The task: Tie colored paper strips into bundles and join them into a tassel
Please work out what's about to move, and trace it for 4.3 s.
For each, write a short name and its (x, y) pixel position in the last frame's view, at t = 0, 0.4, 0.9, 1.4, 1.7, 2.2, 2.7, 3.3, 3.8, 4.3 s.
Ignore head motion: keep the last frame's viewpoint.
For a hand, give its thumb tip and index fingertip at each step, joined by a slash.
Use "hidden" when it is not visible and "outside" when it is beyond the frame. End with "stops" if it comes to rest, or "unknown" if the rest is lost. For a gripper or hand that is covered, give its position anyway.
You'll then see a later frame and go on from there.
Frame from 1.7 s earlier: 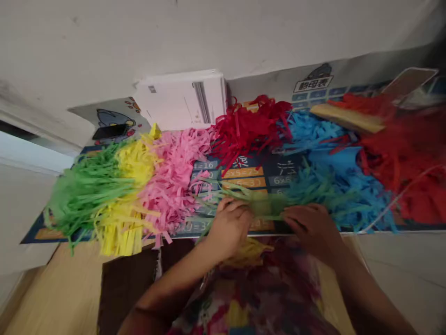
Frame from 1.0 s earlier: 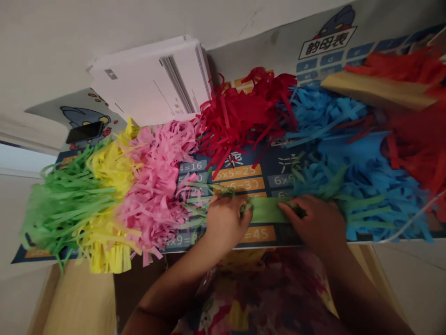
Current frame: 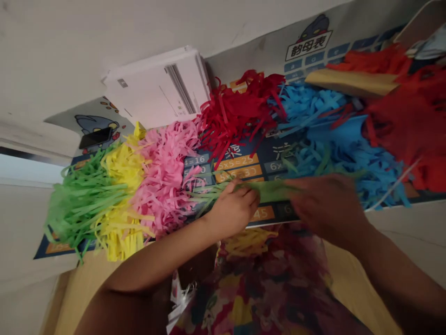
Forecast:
green fringed paper sheet: (270, 192) (269, 187) (266, 186) (263, 186) (263, 186) (263, 186) (259, 180) (256, 188) stops
left hand: (256, 205)/(257, 202) (259, 201)/(256, 196) (251, 196)/(251, 196) (247, 184)/(241, 192) (247, 184)/(241, 191) (249, 185)/(251, 177) (256, 187)/(249, 189) (241, 194)/(239, 195) (241, 189)/(237, 195) (251, 195)/(248, 193)
right hand: (294, 194)/(285, 190) (285, 190)/(281, 192) (286, 189)/(279, 192) (280, 178)/(287, 184) (279, 177)/(288, 185) (283, 180)/(279, 180) (267, 184)/(269, 186) (272, 183)/(275, 185) (272, 180)/(277, 184) (265, 188)/(267, 191)

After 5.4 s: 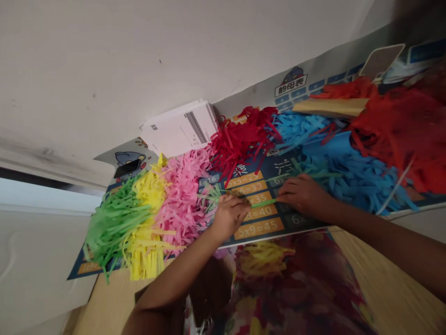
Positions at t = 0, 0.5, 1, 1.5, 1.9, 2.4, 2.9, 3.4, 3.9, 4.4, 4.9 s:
green fringed paper sheet: (263, 203) (265, 203) (263, 204) (260, 219) (270, 270) (261, 252) (244, 251) (252, 244) (257, 229) stops
left hand: (249, 209)/(250, 209) (249, 206)/(249, 210) (260, 211)/(261, 208) (253, 228)/(256, 225) (261, 236)/(262, 235) (264, 228)/(268, 226) (238, 210)/(241, 216) (253, 215)/(256, 215) (261, 221)/(265, 219) (267, 228)/(266, 221) (259, 220)/(259, 224)
right hand: (282, 197)/(278, 202) (280, 195)/(282, 198) (270, 203)/(270, 205) (262, 218)/(258, 221) (265, 243)/(272, 245) (265, 225)/(271, 229) (276, 154)/(276, 156) (265, 212)/(263, 211) (272, 218)/(272, 215) (272, 224)/(268, 221) (280, 215)/(276, 216)

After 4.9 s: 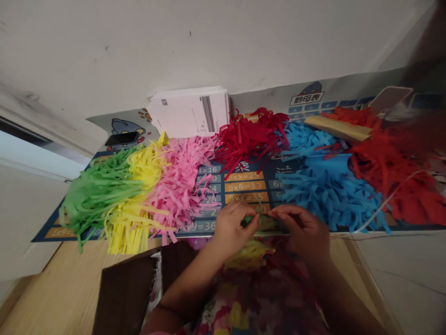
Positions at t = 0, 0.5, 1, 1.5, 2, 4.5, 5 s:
green fringed paper sheet: (255, 225) (262, 229) (259, 232) (253, 229) (267, 256) hidden hidden
thin white ribbon: (387, 198) (387, 198) (387, 198) (382, 195) (324, 181) (321, 197) hidden
left hand: (258, 215)/(256, 218) (267, 218)/(272, 217) (274, 215)/(275, 215) (291, 220)/(290, 224) (308, 237)/(297, 238) unknown
right hand: (278, 213)/(272, 215) (274, 215)/(266, 214) (278, 216)/(269, 215) (425, 159)/(418, 170) (318, 212)/(302, 212) (387, 136)/(391, 136) (367, 144)/(371, 141)

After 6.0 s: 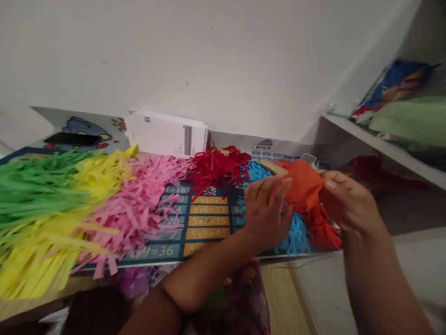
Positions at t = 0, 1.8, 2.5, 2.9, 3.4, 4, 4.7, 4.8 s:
orange fringed paper sheet: (304, 184) (222, 224) (218, 228) (220, 225) (219, 223) (225, 221) stops
left hand: (291, 204)/(289, 181) (207, 236)/(213, 228) (209, 239)/(209, 237) (208, 227)/(208, 230) (209, 214)/(204, 214) (214, 219)/(213, 220) (215, 229)/(213, 222) (213, 228)/(213, 221)
right hand: (323, 181)/(322, 184) (222, 259)/(217, 242) (233, 247)/(228, 234) (233, 226)/(231, 234) (229, 215)/(234, 222) (234, 214)/(236, 211) (231, 225)/(231, 229) (229, 227)/(230, 228)

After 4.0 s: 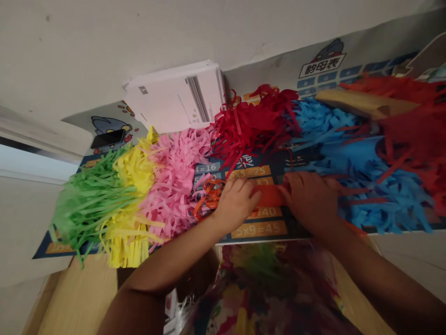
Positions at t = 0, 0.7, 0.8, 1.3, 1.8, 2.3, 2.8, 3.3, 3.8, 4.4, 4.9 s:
orange fringed paper sheet: (270, 195) (268, 195) (267, 195) (263, 191) (262, 191) (266, 190) (263, 186) (263, 194) (262, 195) (266, 194) (261, 191)
left hand: (256, 195)/(254, 194) (259, 206)/(255, 198) (256, 205)/(255, 196) (247, 192)/(246, 198) (247, 186)/(242, 194) (251, 192)/(253, 188) (256, 191)/(250, 192) (245, 198)/(246, 199) (245, 193)/(241, 197) (253, 202)/(253, 199) (258, 197)/(254, 194)
right hand: (281, 186)/(283, 180) (279, 199)/(279, 203) (277, 202)/(278, 202) (279, 185)/(280, 190) (275, 185)/(286, 192) (280, 188)/(279, 190) (266, 187)/(269, 188) (281, 194)/(281, 195) (281, 188)/(284, 193) (277, 204)/(271, 196) (269, 192)/(271, 192)

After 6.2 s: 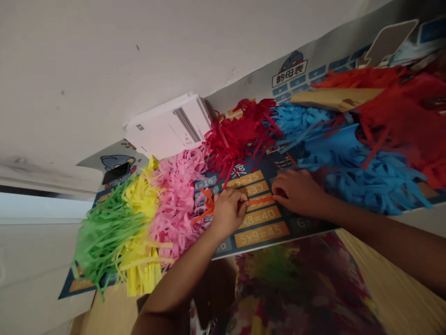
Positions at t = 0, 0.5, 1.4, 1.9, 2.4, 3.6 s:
orange fringed paper sheet: (260, 200) (257, 201) (285, 284) (252, 257) (250, 262) (267, 240)
left hand: (247, 203)/(248, 202) (256, 207)/(258, 204) (277, 261)/(284, 259) (238, 232)/(246, 232) (242, 227)/(249, 232) (261, 236)/(264, 232)
right hand: (274, 195)/(274, 196) (264, 202)/(266, 207) (281, 256)/(285, 244) (266, 178)/(264, 176) (275, 159)/(275, 161) (271, 230)/(270, 225)

